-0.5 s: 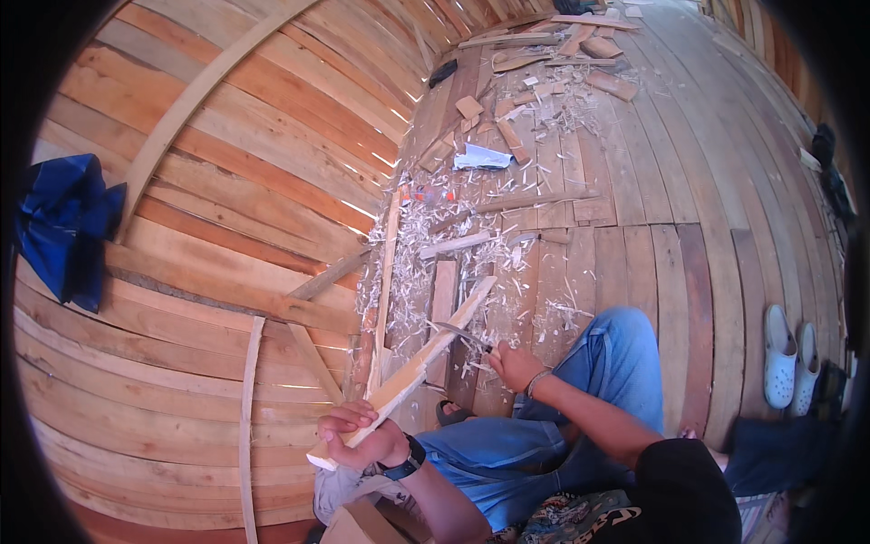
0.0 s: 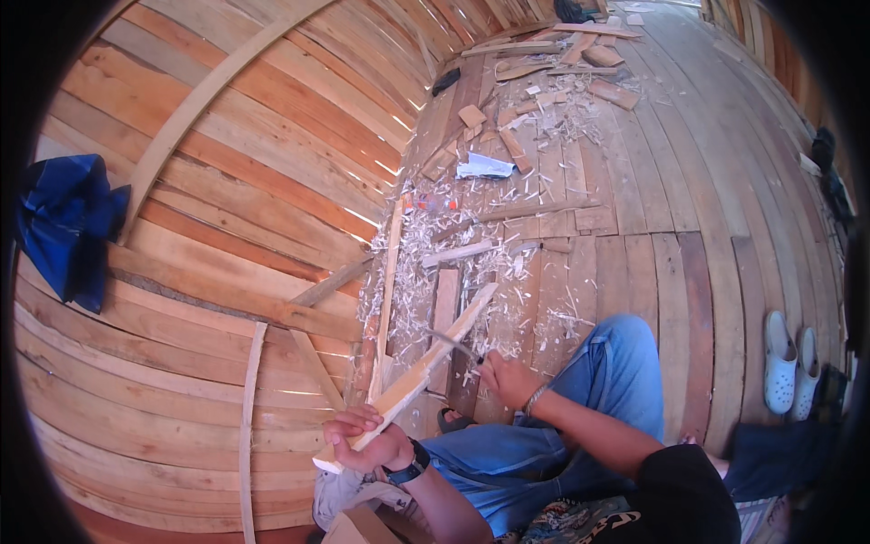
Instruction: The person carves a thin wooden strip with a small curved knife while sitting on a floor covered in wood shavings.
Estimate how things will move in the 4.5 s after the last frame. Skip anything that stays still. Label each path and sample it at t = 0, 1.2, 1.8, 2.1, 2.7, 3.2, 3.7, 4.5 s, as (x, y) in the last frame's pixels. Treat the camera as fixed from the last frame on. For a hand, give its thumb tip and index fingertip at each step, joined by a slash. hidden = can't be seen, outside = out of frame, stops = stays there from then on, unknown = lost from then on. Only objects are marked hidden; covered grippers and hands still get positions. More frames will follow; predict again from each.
carved wooden strip: (412, 379) (417, 379) (409, 382) (408, 389) (409, 388) (408, 391) (415, 390) (420, 395)
small curved knife: (474, 356) (492, 351) (472, 357) (470, 362) (480, 364) (477, 358) (489, 354) (502, 351)
left hand: (330, 433)/(354, 430) (323, 444)/(346, 441) (327, 442)/(348, 439) (331, 447)/(352, 445) (335, 441)/(361, 439) (330, 449)/(355, 446) (333, 457)/(358, 454) (349, 458)/(368, 453)
right hand: (487, 367)/(502, 362) (486, 363)/(501, 357) (479, 371)/(495, 362) (482, 370)/(494, 362) (493, 367)/(507, 361) (486, 366)/(501, 359) (493, 365)/(507, 361) (504, 362)/(514, 362)

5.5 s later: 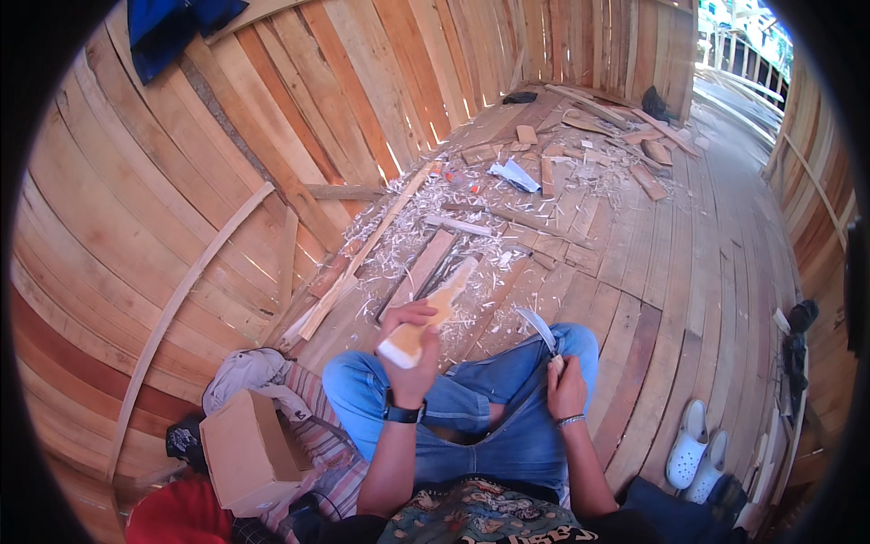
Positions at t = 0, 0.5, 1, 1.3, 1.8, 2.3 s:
carved wooden strip: (436, 306) (451, 349) (437, 328) (421, 327) stops
small curved knife: (553, 350) (410, 356) (386, 314) (371, 301) stops
left hand: (441, 332)/(429, 323) (451, 406)/(431, 373) (427, 339)/(417, 326) (412, 320)/(400, 308) (421, 320)/(409, 308) (424, 320)/(412, 307)
right hand: (552, 362)/(562, 360) (441, 384)/(447, 361) (568, 473)/(572, 471) (558, 495)/(558, 499) (556, 487)/(560, 489) (547, 496)/(540, 493)

